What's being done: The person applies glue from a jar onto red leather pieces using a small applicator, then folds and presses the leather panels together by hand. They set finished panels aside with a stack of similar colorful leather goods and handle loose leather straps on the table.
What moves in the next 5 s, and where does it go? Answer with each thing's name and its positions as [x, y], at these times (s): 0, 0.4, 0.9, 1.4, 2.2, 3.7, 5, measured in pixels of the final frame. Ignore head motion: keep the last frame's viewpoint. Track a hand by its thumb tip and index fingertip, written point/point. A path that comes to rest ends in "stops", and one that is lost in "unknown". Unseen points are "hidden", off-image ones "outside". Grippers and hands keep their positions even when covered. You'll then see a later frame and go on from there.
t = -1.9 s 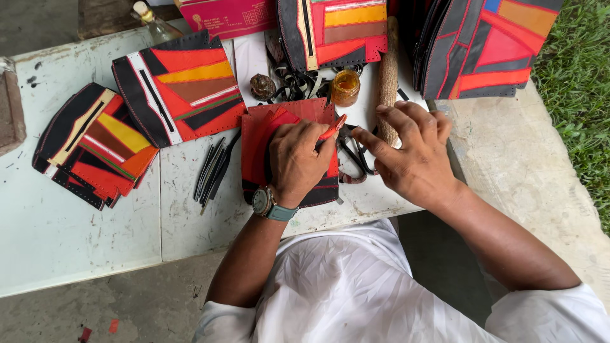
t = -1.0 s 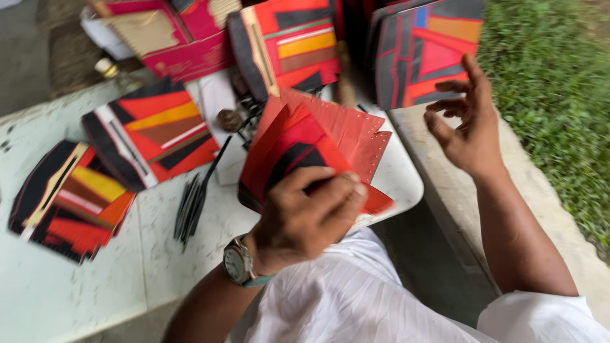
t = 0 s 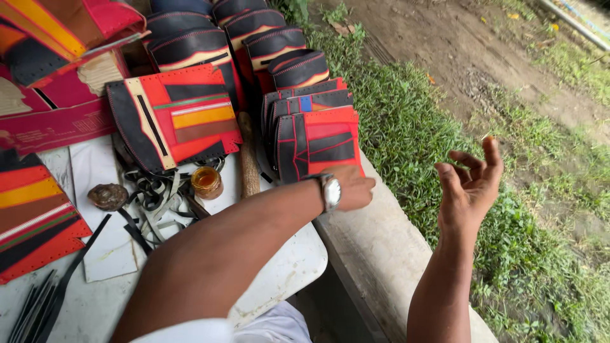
red and black patchwork leather panels: [319, 146] [315, 158] stops
patchwork leather panels with yellow stripe and cream zipper trim: [176, 118] [176, 118] [178, 116] [165, 110] [144, 302] [169, 301] [155, 304]
left hand: [353, 198]/[353, 197] [197, 219]/[199, 212] [153, 134]/[129, 129] [132, 112]/[119, 107] [82, 338]/[56, 330] [200, 272]/[176, 246] [165, 268]/[155, 262]
right hand: [444, 165]/[490, 139] [324, 204]/[323, 175] [204, 204]/[198, 180] [201, 208]/[196, 185] [223, 265]/[224, 201] [206, 264]/[222, 192] [217, 254]/[205, 240]

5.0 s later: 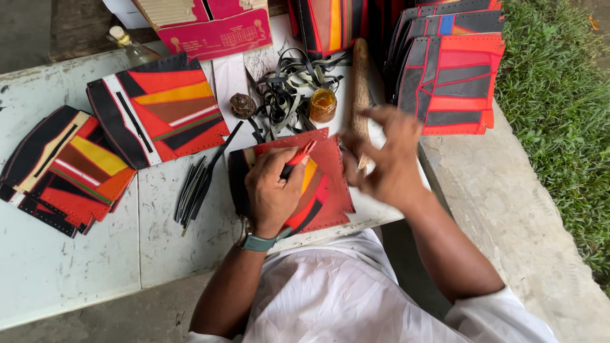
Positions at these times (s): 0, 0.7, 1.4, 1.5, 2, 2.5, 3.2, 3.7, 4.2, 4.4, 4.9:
patchwork leather panels with yellow stripe and cream zipper trim: [293, 186] [285, 192] [286, 189] [285, 189] [285, 187] [279, 177] [277, 184] [272, 183] [271, 183] [267, 182] [267, 179]
left hand: [301, 160]/[295, 151] [296, 157]/[290, 147] [300, 154]/[295, 142] [299, 154]/[295, 143] [300, 160]/[293, 152] [247, 143]/[234, 148] [314, 172]/[302, 139] [303, 157]/[285, 142] [303, 155]/[294, 148] stops
right hand: [347, 157]/[342, 138] [332, 118]/[328, 101] [327, 171]/[310, 153] [325, 166]/[313, 149] [327, 171]/[320, 136] [325, 181]/[356, 112] [319, 171]/[340, 93] [343, 111]/[319, 101] [347, 112]/[321, 107] [368, 119]/[342, 109] [350, 173]/[318, 145]

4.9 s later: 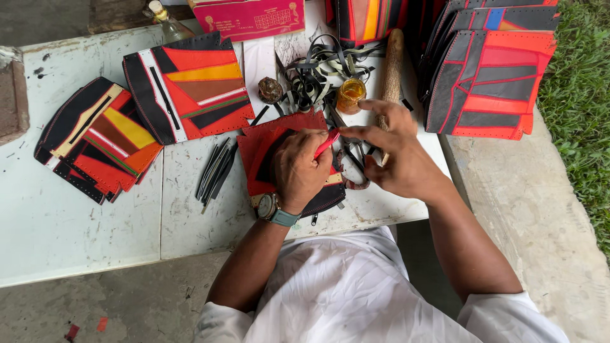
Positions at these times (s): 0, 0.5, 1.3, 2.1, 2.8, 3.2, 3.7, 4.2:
patchwork leather panels with yellow stripe and cream zipper trim: [291, 166] [291, 166] [291, 166] [291, 165] [294, 166] [305, 165] [305, 175] [322, 169]
left hand: [326, 145]/[323, 138] [326, 140]/[320, 139] [323, 137]/[317, 133] [327, 135]/[317, 132] [323, 138]/[312, 132] [267, 109]/[278, 108] [290, 119]/[303, 129] [365, 155]/[341, 115]
right hand: [376, 167]/[347, 135] [353, 163]/[338, 140] [362, 107]/[358, 89] [354, 152]/[337, 130] [380, 129]/[375, 89] [412, 125]/[449, 53] [365, 148]/[380, 78] [365, 146]/[378, 80]

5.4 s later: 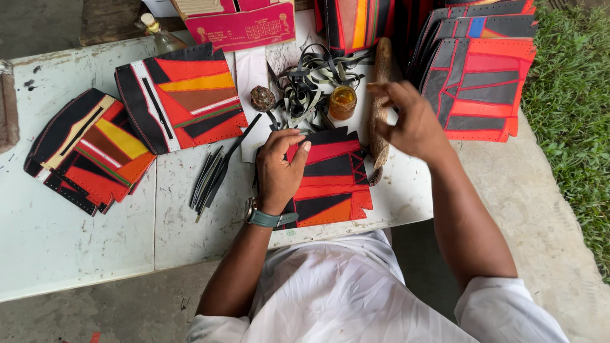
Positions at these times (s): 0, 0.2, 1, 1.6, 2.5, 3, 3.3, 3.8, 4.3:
patchwork leather panels with yellow stripe and cream zipper trim: [315, 179] [316, 179] [320, 170] [324, 162] [341, 184] [334, 181] [327, 173] [321, 173] [317, 171]
left hand: [308, 144]/[302, 138] [310, 149]/[302, 140] [353, 151]/[340, 126] [339, 199]/[303, 158] [339, 142]/[333, 122] [343, 143]/[338, 136] [340, 142]/[333, 134] [341, 143]/[334, 137] [341, 152]/[336, 142]
right hand: [376, 122]/[370, 86] [355, 151]/[358, 95] [360, 155]/[380, 75] [373, 139]/[387, 64] [355, 149]/[372, 69] [363, 173]/[362, 119] [363, 182]/[358, 139] [360, 170]/[359, 147] [373, 162]/[362, 111]

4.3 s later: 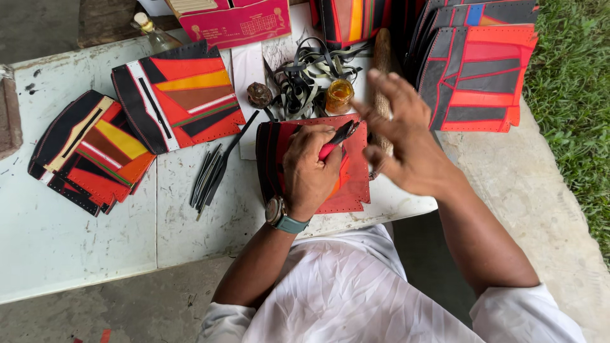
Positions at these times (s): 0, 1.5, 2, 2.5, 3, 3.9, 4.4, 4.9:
patchwork leather panels with yellow stripe and cream zipper trim: [314, 166] [310, 170] [309, 168] [303, 166] [287, 167] [290, 178] [290, 180] [286, 176]
left hand: [337, 146]/[331, 137] [336, 141]/[328, 133] [335, 142]/[327, 136] [268, 121]/[255, 134] [320, 164]/[298, 124] [323, 161]/[310, 125] [312, 138]/[311, 131] [302, 126]/[300, 122]
right hand: [368, 156]/[356, 105] [352, 170]/[348, 133] [369, 147]/[362, 105] [336, 173]/[373, 107] [331, 152]/[365, 76] [350, 111]/[342, 88] [364, 125]/[375, 80] [332, 167]/[359, 108]

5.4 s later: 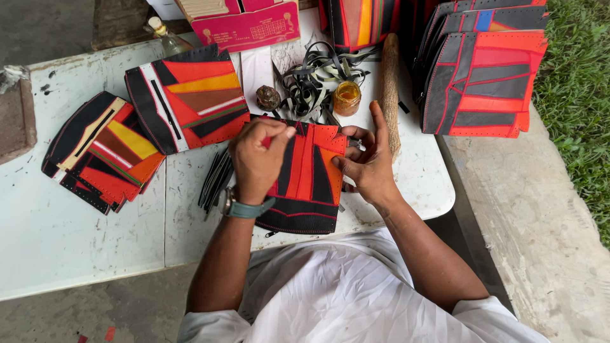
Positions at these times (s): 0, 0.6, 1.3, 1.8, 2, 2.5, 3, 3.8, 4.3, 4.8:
patchwork leather panels with yellow stripe and cream zipper trim: [294, 175] [301, 179] [295, 177] [295, 175] [293, 174] [294, 172] [295, 170] [294, 171] [296, 171] [309, 163]
left hand: [295, 131]/[282, 133] [335, 153]/[328, 143] [324, 145]/[319, 142] [327, 153]/[321, 141] [327, 155]/[325, 145] [326, 152]/[321, 144] [328, 149]/[323, 142] [329, 153]/[327, 144] [326, 154]/[324, 145] [347, 180]/[348, 170]
right hand: [337, 161]/[377, 106] [342, 163]/[381, 99] [348, 170]/[369, 110] [335, 161]/[358, 101] [354, 170]/[364, 121] [338, 181]/[337, 135] [346, 173]/[344, 145] [351, 172]/[355, 126] [359, 158]/[357, 124] [463, 130]/[513, 95]

